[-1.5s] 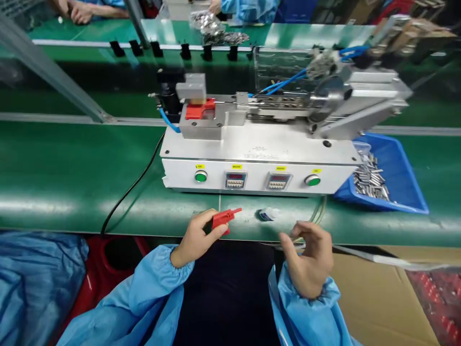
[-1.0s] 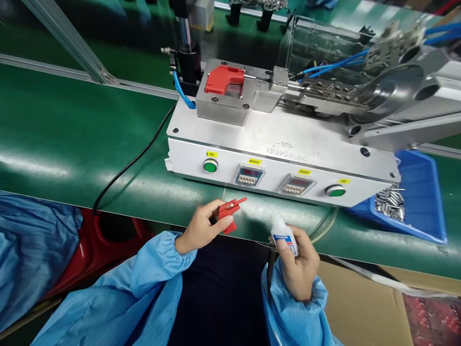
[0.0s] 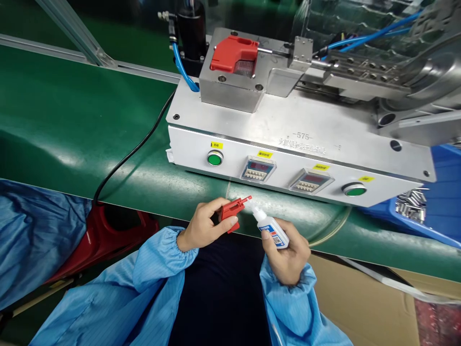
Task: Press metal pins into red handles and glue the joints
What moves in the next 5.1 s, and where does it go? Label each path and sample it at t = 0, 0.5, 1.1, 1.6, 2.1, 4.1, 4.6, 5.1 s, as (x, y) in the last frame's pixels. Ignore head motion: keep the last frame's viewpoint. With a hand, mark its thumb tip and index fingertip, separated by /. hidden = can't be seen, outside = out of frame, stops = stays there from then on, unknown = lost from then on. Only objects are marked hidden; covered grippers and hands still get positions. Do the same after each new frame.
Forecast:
white glue bottle: (272, 231) (276, 232) (276, 233) (276, 232) (273, 231) (290, 220) stops

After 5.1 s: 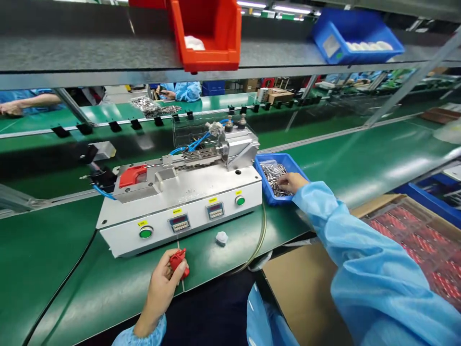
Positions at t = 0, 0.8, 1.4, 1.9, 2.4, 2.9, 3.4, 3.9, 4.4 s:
red plastic handle: (132, 175) (132, 175) (132, 175) (132, 175) (132, 175) (132, 175) (134, 154) (174, 183) (174, 183)
red plastic handle: (179, 262) (178, 264) (180, 264) (178, 255) (175, 255) (177, 257) (178, 255) (138, 156) (128, 167)
metal pin: hidden hidden hidden (271, 164) (153, 153) hidden hidden hidden hidden
left hand: (185, 257)/(180, 253) (183, 260)/(182, 256) (185, 261)/(183, 257) (181, 252)/(183, 247) (177, 251)/(181, 247) (181, 256)/(185, 250) (173, 254)/(178, 242) (124, 165)/(126, 157) (121, 175)/(126, 177)
right hand: (274, 183)/(277, 185) (269, 183)/(273, 181) (269, 184)/(274, 184) (263, 166)/(269, 167) (155, 154)/(151, 153) (148, 162)/(145, 163) (146, 151)/(146, 153) (198, 186)/(197, 186) (235, 194)/(235, 193)

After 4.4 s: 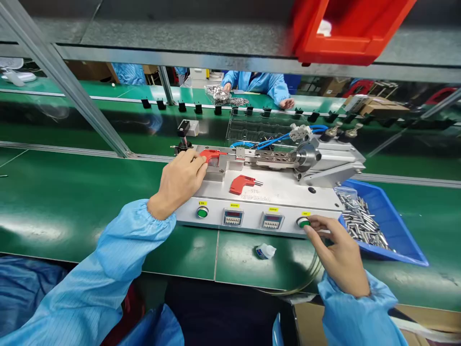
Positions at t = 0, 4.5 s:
left hand: (203, 161)/(203, 163) (278, 328)/(279, 298)

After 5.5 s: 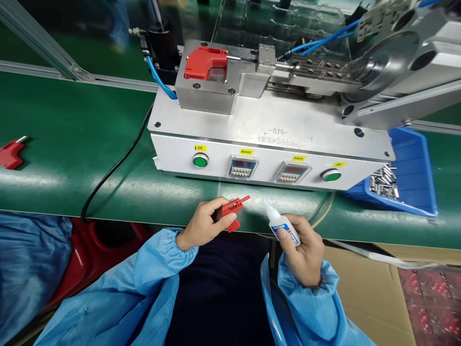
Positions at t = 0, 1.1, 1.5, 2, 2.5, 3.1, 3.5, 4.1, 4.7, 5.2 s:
red plastic handle: (231, 213) (230, 212) (230, 213) (231, 212) (231, 213) (231, 213) (231, 213) (221, 215) (220, 210) (230, 205)
white glue bottle: (282, 228) (273, 225) (275, 227) (276, 227) (272, 228) (271, 226) (271, 228) (272, 210) (277, 209) (277, 209)
left hand: (236, 213)/(232, 215) (236, 212)/(231, 215) (237, 212)/(231, 215) (236, 212)/(231, 214) (236, 213)/(233, 214) (236, 214)/(232, 216) (236, 214)/(233, 215) (226, 213)/(224, 213) (227, 210)/(221, 208) (230, 204)/(227, 209)
right hand: (276, 223)/(275, 221) (266, 220)/(265, 221) (266, 221)/(265, 221) (267, 222)/(265, 220) (264, 223)/(262, 220) (266, 223)/(263, 222) (265, 224)/(263, 222) (268, 216)/(271, 207) (377, 178)/(391, 185) (398, 208)/(380, 197)

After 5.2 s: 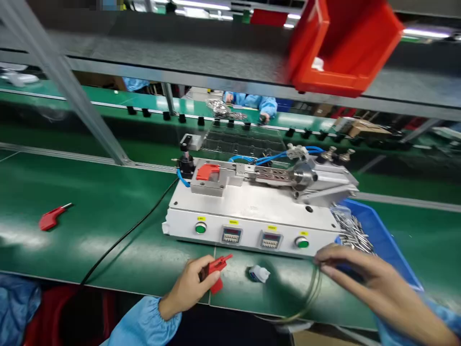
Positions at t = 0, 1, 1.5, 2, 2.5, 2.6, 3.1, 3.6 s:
red plastic handle: (207, 172) (206, 168) (217, 151) (241, 204) stops
red plastic handle: (216, 271) (217, 269) (211, 257) (199, 262) (214, 158) (212, 163) (209, 168) (203, 171)
left hand: (216, 269)/(213, 276) (215, 274)/(210, 276) (210, 261)/(212, 259) (203, 258)/(205, 252) (208, 166)/(210, 156) (207, 167)/(209, 161) (201, 173)/(201, 178) (199, 236)/(191, 244)
right hand: (318, 266)/(313, 258) (215, 164)/(212, 164) (219, 155)/(220, 155) (264, 211)/(262, 198) (262, 226)/(261, 201) (263, 226)/(261, 202) (262, 226)/(261, 203) (299, 244)/(297, 238)

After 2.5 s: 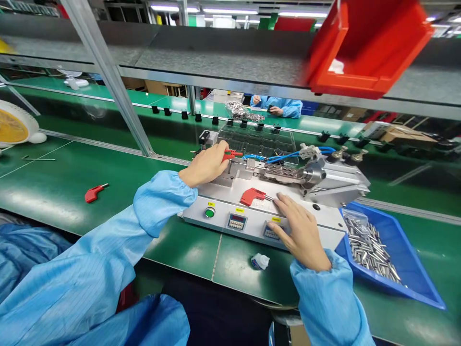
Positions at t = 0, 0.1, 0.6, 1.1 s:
red plastic handle: (230, 154) (227, 159) (225, 162) (220, 165)
left hand: (224, 160)/(226, 152) (223, 161)/(225, 157) (218, 165)/(217, 171) (211, 219)/(204, 226)
right hand: (270, 218)/(271, 195) (270, 219)/(271, 196) (269, 217)/(270, 197) (306, 240)/(305, 236)

